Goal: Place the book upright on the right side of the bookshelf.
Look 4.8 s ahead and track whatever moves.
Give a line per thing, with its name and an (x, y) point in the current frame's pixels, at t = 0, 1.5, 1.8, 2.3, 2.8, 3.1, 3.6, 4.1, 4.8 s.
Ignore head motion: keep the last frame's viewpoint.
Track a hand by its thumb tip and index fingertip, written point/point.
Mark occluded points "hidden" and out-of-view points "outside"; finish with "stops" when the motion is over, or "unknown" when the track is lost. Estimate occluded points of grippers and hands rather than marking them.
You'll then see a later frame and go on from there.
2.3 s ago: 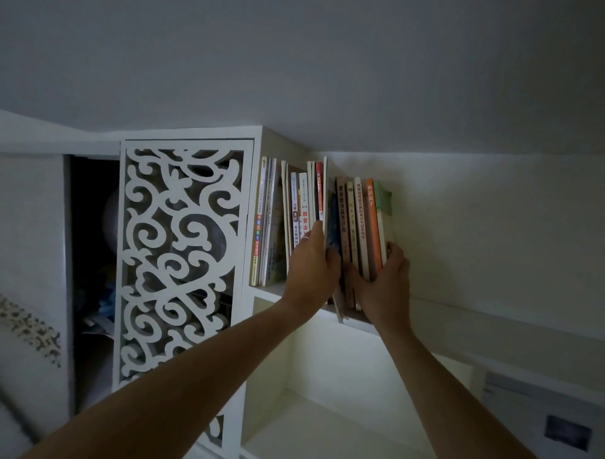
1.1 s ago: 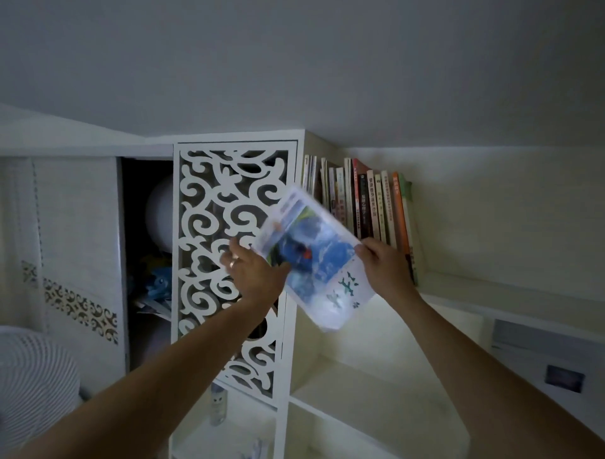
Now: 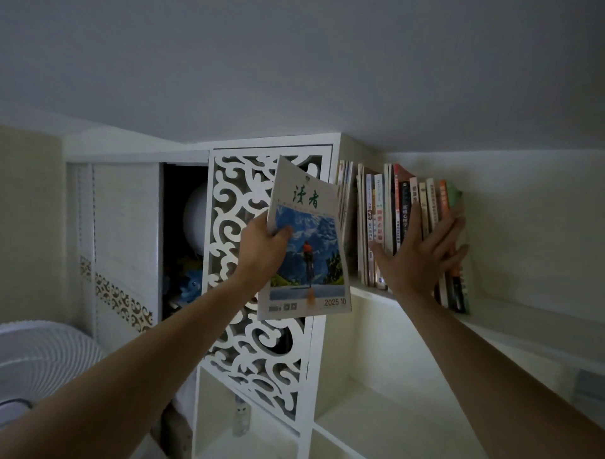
magazine with blue cyclist cover: (304, 243) (350, 243) (354, 242) (350, 228) (348, 209) (347, 218) (357, 213) (360, 207) (360, 213)
bunch of white-spined books: (375, 227) (375, 227) (375, 227) (375, 227) (375, 222) (380, 225) (389, 225) (385, 222) (383, 221)
bunch of black, cream and orange books: (423, 237) (423, 237) (423, 237) (423, 237) (423, 241) (426, 242) (435, 242) (431, 240) (428, 240)
left hand: (284, 226)/(284, 216) (332, 209)/(328, 208) (340, 204)/(339, 204) (338, 186)/(336, 184) (330, 205)/(330, 203) (327, 211)/(330, 212) (342, 209)/(340, 198) (354, 212)/(341, 191) (369, 233)/(357, 203)
right hand: (371, 245)/(420, 208) (383, 243)/(425, 210) (384, 242)/(425, 211) (382, 240)/(417, 208) (342, 243)/(357, 212) (352, 243)/(365, 215) (357, 240)/(374, 209) (360, 241)/(379, 207) (367, 243)/(373, 213)

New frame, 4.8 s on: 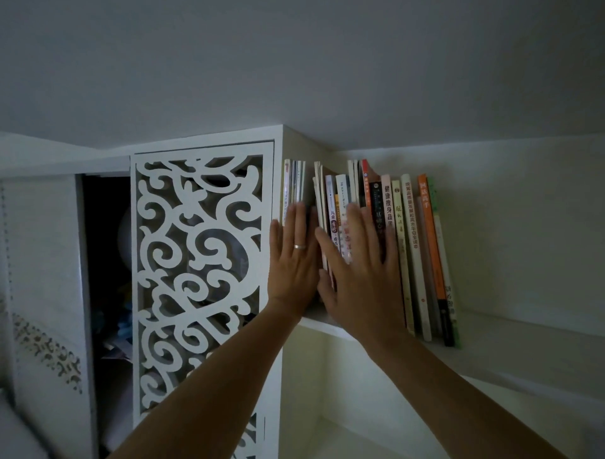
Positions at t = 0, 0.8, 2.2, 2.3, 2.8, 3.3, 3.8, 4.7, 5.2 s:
small green book: hidden hidden (310, 247) (310, 251) (458, 203) (450, 258) (447, 250) stops
left hand: (328, 248)/(310, 212) (327, 234)/(318, 201) (303, 214)/(295, 193) (298, 196)/(292, 178) (409, 145)/(394, 113) (402, 211)/(400, 197) (315, 238)/(306, 219) (336, 239)/(318, 216) (330, 231)/(323, 211)
right hand: (325, 264)/(329, 224) (373, 265)/(425, 220) (372, 265)/(423, 220) (372, 264)/(423, 220) (469, 268)/(475, 225) (436, 273)/(436, 267) (406, 278)/(445, 265) (406, 280)/(443, 264) (406, 282)/(442, 270)

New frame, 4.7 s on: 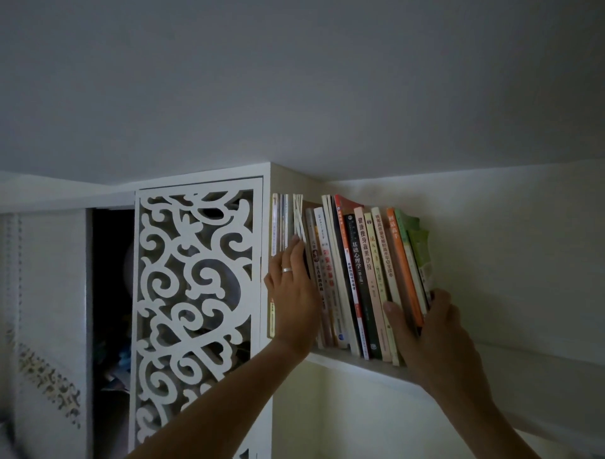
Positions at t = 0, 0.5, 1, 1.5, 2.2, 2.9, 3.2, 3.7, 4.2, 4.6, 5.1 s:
small white book with red spine label: hidden hidden hidden hidden (249, 313) (460, 240) (488, 258) (429, 283) (418, 284) (403, 284) (403, 283)
left hand: (321, 267)/(305, 245) (315, 260)/(309, 241) (320, 245)/(304, 218) (299, 248)/(297, 239) (269, 237)/(272, 263) (345, 315)/(337, 281) (329, 329)/(326, 289) (322, 343)/(332, 341) (323, 340)/(331, 339) (323, 339)/(330, 332) (323, 340)/(329, 330)
right hand: (388, 308)/(428, 291) (389, 310)/(427, 297) (389, 309)/(427, 294) (388, 310)/(426, 297) (386, 307)/(429, 276) (474, 288)/(507, 247) (466, 297)/(493, 256) (390, 328)/(423, 294) (366, 330)/(427, 284) (349, 318)/(432, 280) (354, 315)/(431, 277)

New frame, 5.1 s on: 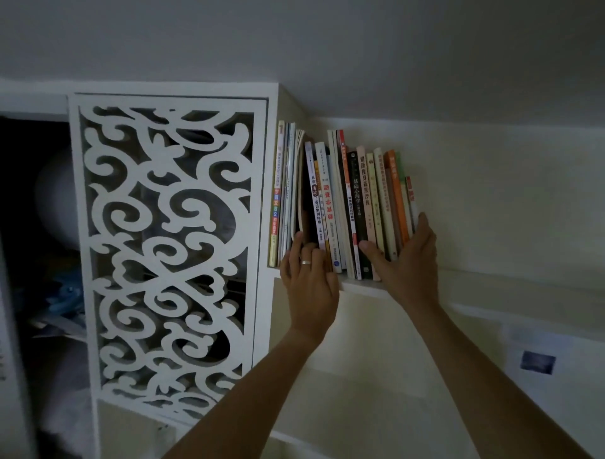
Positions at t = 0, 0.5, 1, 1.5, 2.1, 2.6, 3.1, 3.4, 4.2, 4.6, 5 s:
small green book: (408, 216) (408, 216) (408, 216) (440, 226) (517, 208) hidden hidden hidden hidden (410, 186) (413, 191)
small white book with red spine label: (415, 213) (418, 222) (509, 280) stops
bunch of white-spined books: (324, 208) (324, 208) (322, 201) (352, 200) (331, 203) (325, 200) (319, 197) (325, 199) (352, 206) (326, 202) (320, 205)
bunch of black, cream and orange books: (372, 213) (372, 213) (372, 215) (405, 217) (383, 217) (375, 217) (373, 215) (376, 214) (399, 210) (373, 206) (374, 208)
left hand: (325, 265)/(327, 258) (329, 263)/(325, 247) (305, 214)/(295, 210) (303, 203)/(298, 191) (369, 215)/(315, 173) (354, 207)/(314, 170) (355, 203)/(317, 170) (376, 210)/(333, 168) (359, 207)/(342, 172) (337, 201)/(307, 170) (341, 215)/(311, 169)
right hand: (360, 242)/(421, 211) (344, 229)/(412, 200) (314, 202)/(336, 169) (344, 192)/(375, 162) (507, 180)/(561, 200) (390, 184)/(398, 187) (397, 197)/(412, 182) (391, 201)/(412, 195) (392, 209)/(427, 208) (346, 231)/(409, 194) (350, 230)/(413, 195)

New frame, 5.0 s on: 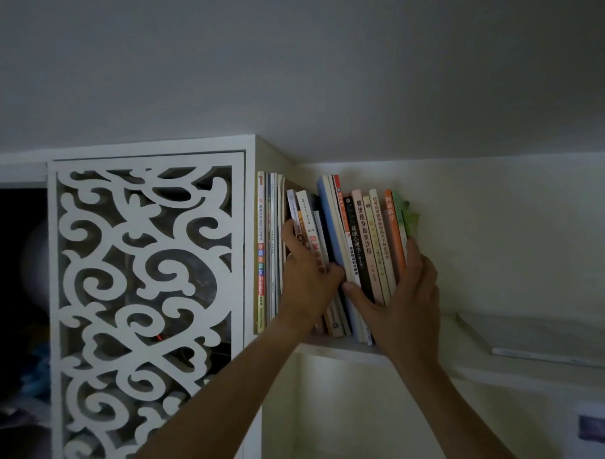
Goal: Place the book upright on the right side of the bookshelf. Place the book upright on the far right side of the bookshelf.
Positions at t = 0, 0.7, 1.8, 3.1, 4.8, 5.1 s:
small white book with red spine label: (537, 340) (537, 340) (537, 340) (587, 356) (412, 266) (415, 272)
bunch of white-spined books: (311, 257) (287, 267) (402, 262) (382, 251) (384, 263) (388, 265)
bunch of black, cream and orange books: (371, 260) (360, 265) (333, 264) stops
left hand: (334, 268)/(298, 220) (312, 259)/(255, 211) (427, 251)/(371, 213) (417, 284)/(413, 273) (410, 268)/(387, 238) (386, 277)/(379, 253)
right hand: (346, 287)/(413, 241) (336, 294)/(409, 235) (404, 268)/(400, 276) (467, 338)/(468, 342) (410, 267)/(400, 256) (382, 287)/(392, 256)

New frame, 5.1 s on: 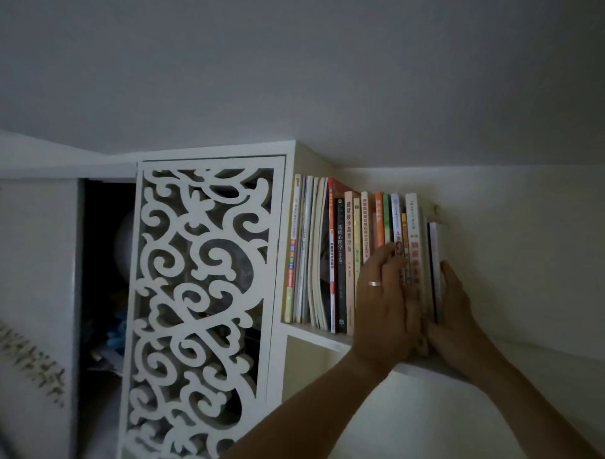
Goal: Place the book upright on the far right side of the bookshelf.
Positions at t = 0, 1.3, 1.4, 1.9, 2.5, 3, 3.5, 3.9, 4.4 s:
bunch of white-spined books: (412, 270) (415, 259) (414, 260) (422, 258) (420, 258) (413, 260) stops
bunch of black, cream and orange books: (356, 263) (366, 257) (365, 257) (373, 257) (370, 258) (363, 259) stops
left hand: (409, 282)/(404, 257) (331, 292)/(339, 266) (333, 295)/(338, 267) (342, 292)/(345, 265) (312, 232)/(306, 205) (314, 198)/(311, 172) (302, 203)/(305, 208) (318, 207)/(314, 219) (299, 213)/(302, 208)
right hand: (402, 290)/(422, 263) (337, 291)/(431, 254) (335, 292)/(432, 255) (344, 295)/(440, 254) (344, 295)/(425, 253) (342, 298)/(416, 253) (348, 295)/(417, 254) (354, 291)/(418, 255) (363, 290)/(419, 254)

